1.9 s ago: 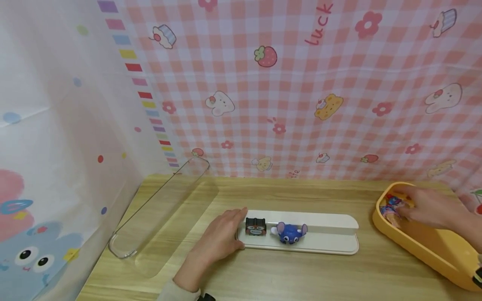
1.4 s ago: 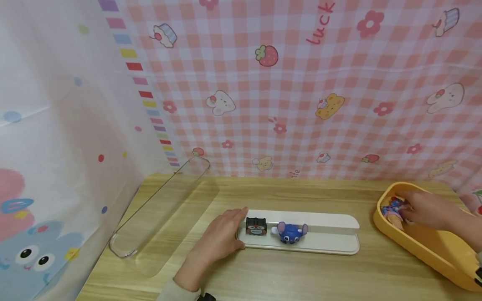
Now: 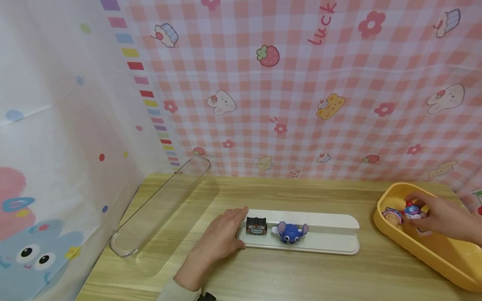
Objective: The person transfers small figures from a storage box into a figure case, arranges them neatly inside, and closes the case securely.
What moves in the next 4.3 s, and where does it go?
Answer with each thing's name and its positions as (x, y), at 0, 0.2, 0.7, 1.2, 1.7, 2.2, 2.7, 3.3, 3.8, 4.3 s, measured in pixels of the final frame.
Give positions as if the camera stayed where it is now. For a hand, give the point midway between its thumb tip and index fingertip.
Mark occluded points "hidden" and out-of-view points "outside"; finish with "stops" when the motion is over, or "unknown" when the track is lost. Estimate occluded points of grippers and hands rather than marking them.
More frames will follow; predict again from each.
blue and white figure with red hat: (412, 211) (415, 207) (422, 199) (412, 199) (395, 201) (372, 209) (350, 217) (332, 227) (325, 233) (321, 233)
right hand: (397, 209) (402, 204) (407, 195) (398, 196) (381, 200) (359, 209) (336, 215) (322, 226) (315, 230) (312, 230)

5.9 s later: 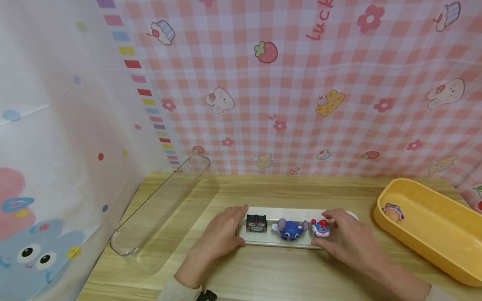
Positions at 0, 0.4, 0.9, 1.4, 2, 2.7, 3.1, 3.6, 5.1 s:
right hand: (313, 226) (330, 217) (370, 194) (395, 182) (388, 192) (383, 208) (378, 210) (383, 210) (387, 212)

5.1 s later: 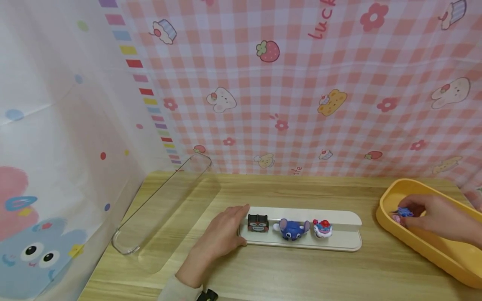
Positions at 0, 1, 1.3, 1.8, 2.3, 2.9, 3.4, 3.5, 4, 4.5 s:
blue figure with pink donut: (404, 215) (412, 204) (409, 205) (398, 210) (384, 216) (368, 223) (357, 226) (355, 227) (351, 230) (348, 231)
right hand: (389, 213) (402, 198) (400, 200) (392, 207) (377, 215) (359, 222) (351, 224) (349, 225) (344, 228) (342, 229)

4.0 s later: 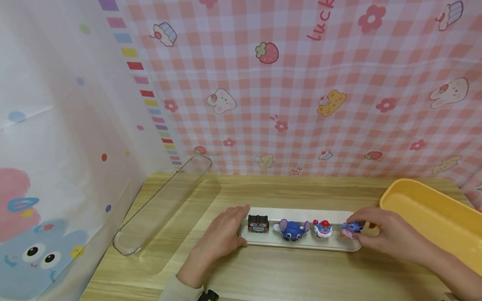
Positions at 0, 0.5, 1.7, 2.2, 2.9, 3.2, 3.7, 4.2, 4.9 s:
right hand: (344, 228) (342, 229) (338, 228) (347, 222) (355, 229) (354, 237) (350, 239) (347, 239) (346, 240)

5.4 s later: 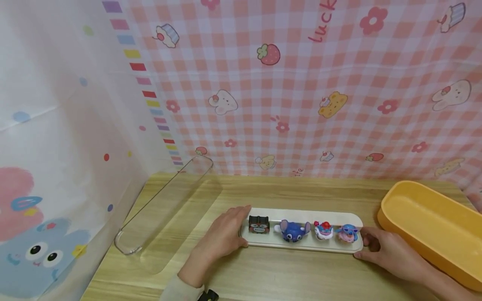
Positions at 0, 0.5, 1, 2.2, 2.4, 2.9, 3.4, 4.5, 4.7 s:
clear plastic case lid: (167, 211) (167, 211) (167, 211) (167, 211) (167, 211) (167, 211) (167, 211) (171, 205) (173, 203)
left hand: (247, 221) (247, 221) (241, 221) (187, 210) (176, 213) (169, 217) (163, 217) stops

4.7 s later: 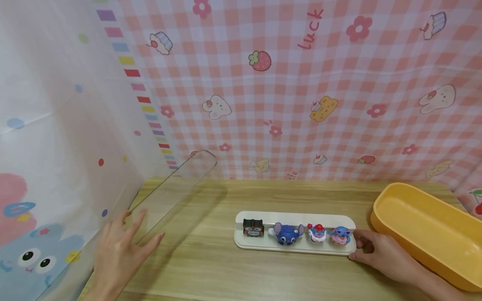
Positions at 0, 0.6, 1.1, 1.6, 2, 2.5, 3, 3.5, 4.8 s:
clear plastic case lid: (167, 207) (180, 198) (188, 191) (204, 188) (219, 184) (241, 182) (255, 182) (274, 186) (303, 196)
left hand: (158, 219) (165, 212) (170, 205) (180, 202) (192, 200) (209, 196) (221, 195) (235, 195) (259, 202)

